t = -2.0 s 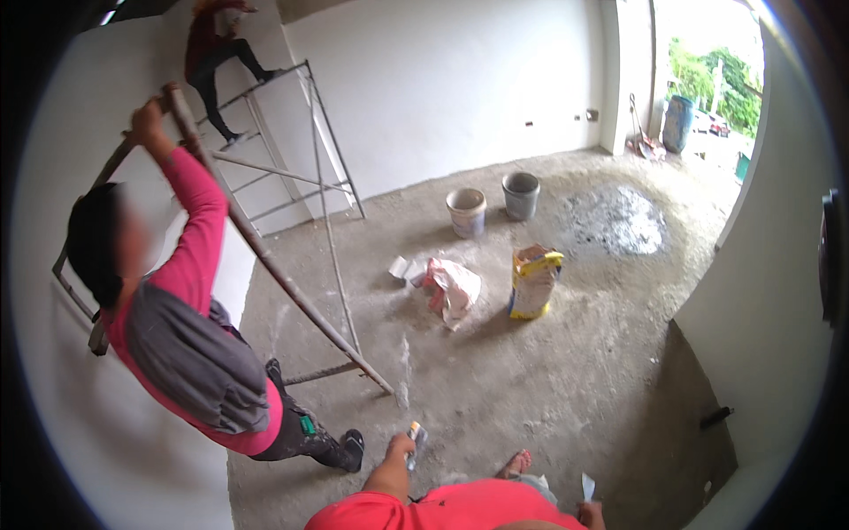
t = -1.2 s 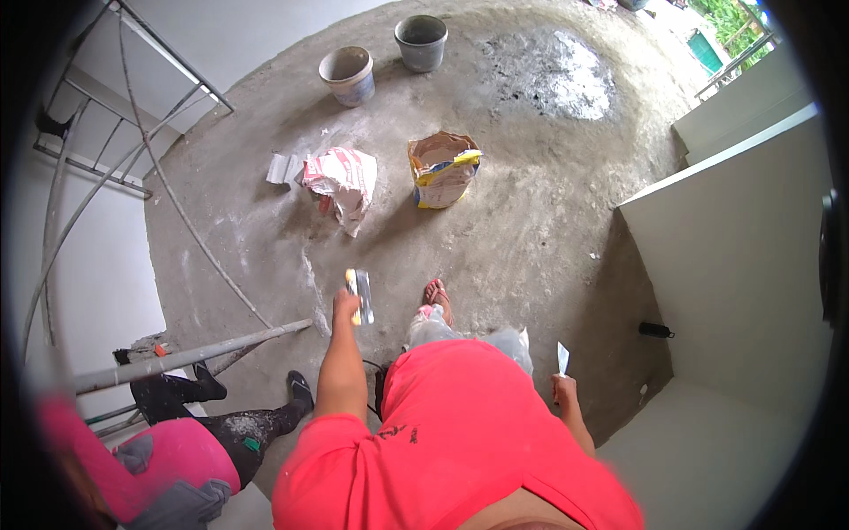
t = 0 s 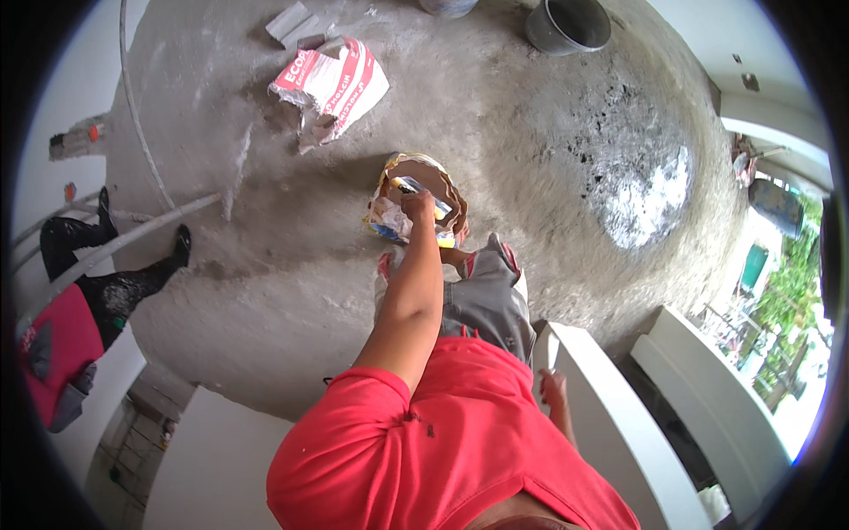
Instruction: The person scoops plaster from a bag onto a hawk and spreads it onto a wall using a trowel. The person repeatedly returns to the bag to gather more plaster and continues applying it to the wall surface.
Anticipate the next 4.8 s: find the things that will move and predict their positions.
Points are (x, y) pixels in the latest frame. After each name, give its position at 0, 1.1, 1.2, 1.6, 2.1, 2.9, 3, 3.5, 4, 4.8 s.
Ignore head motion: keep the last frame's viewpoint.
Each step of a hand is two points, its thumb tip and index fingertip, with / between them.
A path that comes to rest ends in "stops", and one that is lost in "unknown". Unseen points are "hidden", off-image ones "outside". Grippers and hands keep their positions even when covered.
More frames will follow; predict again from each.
wide scraper with yellow and black handle: (422, 197) (402, 187) (406, 186) (425, 178) (423, 195) (406, 234) (394, 260) (321, 386) (279, 422) (204, 427)
narrow metal putty knife: (552, 360) (607, 312) (606, 314) (600, 315) (594, 308) (604, 220) (595, 206) (446, 236) (322, 275) (168, 334)
left hand: (421, 194)/(410, 200) (419, 185)/(412, 194) (421, 184)/(414, 191) (430, 177)/(428, 184) (417, 195)/(412, 192) (395, 244)/(394, 239) (385, 272)/(384, 268) (319, 389)/(321, 385) (279, 425)/(280, 422) (210, 434)/(211, 432)
right hand: (543, 371)/(543, 378) (603, 332)/(606, 336) (602, 333)/(605, 337) (597, 336)/(600, 339) (591, 329)/(594, 332) (604, 244)/(608, 246) (599, 229)/(602, 231) (465, 254)/(471, 251) (341, 281)/(342, 279) (177, 336)/(176, 335)

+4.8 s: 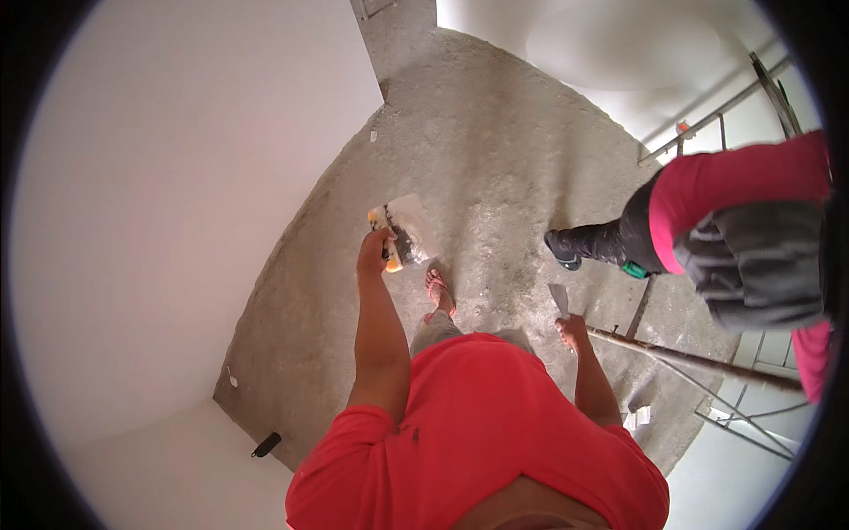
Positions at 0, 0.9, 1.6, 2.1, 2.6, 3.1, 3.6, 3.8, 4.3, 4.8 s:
wide scraper with yellow and black handle: (401, 232) (406, 57) outside outside outside outside outside outside outside outside
narrow metal putty knife: (561, 305) (557, 115) (514, 35) outside outside outside outside outside outside outside
left hand: (384, 236)/(385, 236) (391, 60)/(387, 62) outside outside outside outside outside outside outside outside
right hand: (553, 322)/(556, 325) (551, 132)/(556, 135) (499, 95)/(502, 99) (489, 1)/(491, 3) outside outside outside outside outside outside

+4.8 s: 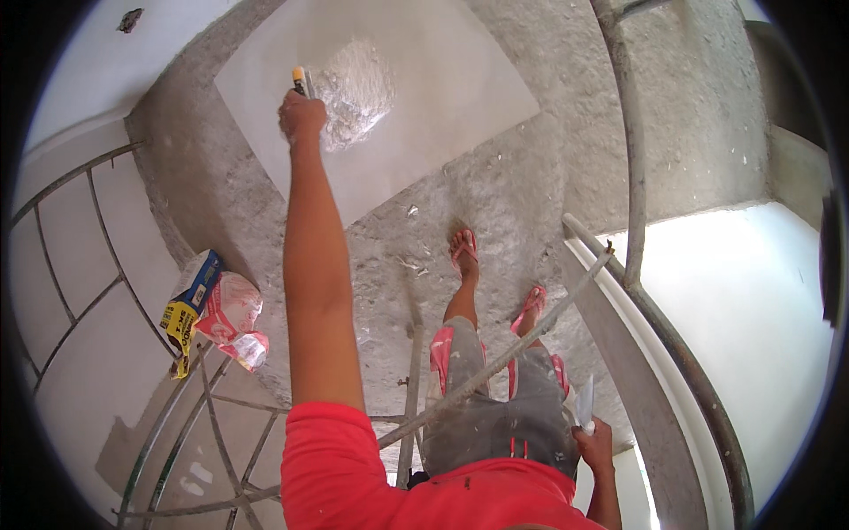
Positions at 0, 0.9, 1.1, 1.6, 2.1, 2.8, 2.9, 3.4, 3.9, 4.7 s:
wide scraper with yellow and black handle: (306, 90) (306, 80) (322, 77) (321, 129) (300, 101) (528, 282) (561, 332) (563, 403) (569, 443) (582, 466)
narrow metal putty knife: (586, 408) (581, 409) (580, 412) (584, 413) (583, 417) (613, 427) (618, 421) (614, 418) (600, 441) (589, 458)
left hand: (310, 100)/(299, 96) (307, 86)/(306, 80) (313, 89)/(312, 76) (323, 120)/(305, 133) (309, 91)/(291, 101) (522, 303)/(507, 280) (554, 350)/(541, 329) (552, 412)/(553, 405) (481, 433)/(483, 416) (465, 373)/(464, 369)
right hand: (576, 430)/(579, 431) (570, 432)/(572, 434) (572, 432)/(573, 434) (572, 435)/(573, 438) (571, 437)/(571, 436) (588, 441)/(586, 430) (588, 438)/(586, 423) (583, 435)/(578, 417) (577, 456)/(577, 443) (576, 465)/(582, 460)

